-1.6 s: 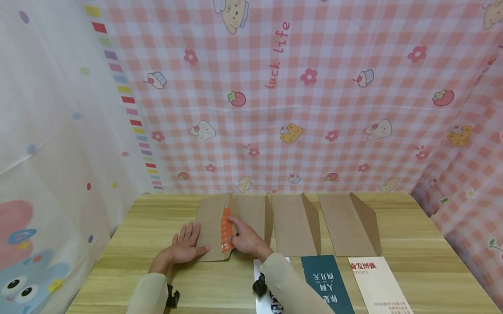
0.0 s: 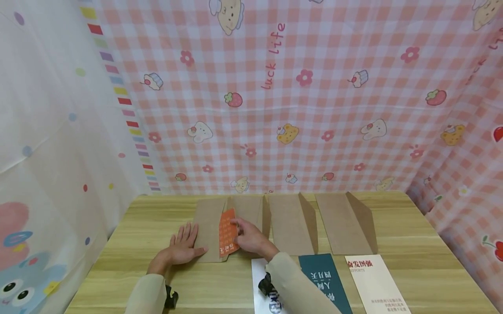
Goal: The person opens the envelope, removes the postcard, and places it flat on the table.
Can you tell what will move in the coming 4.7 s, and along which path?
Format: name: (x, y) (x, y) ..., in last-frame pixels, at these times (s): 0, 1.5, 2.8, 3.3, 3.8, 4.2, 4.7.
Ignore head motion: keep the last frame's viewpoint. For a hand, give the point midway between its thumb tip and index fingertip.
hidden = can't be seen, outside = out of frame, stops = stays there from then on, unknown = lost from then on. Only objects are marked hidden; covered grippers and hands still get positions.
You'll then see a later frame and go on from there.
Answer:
right hand: (232, 227) (236, 227) (239, 225) (241, 225) (242, 225) stops

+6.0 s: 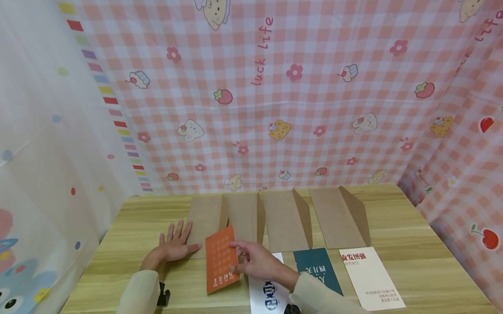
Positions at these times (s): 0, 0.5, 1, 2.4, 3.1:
orange postcard: (222, 260) (223, 267) (224, 275) (223, 285) (223, 285)
right hand: (229, 252) (230, 259) (231, 268) (234, 283) (234, 282)

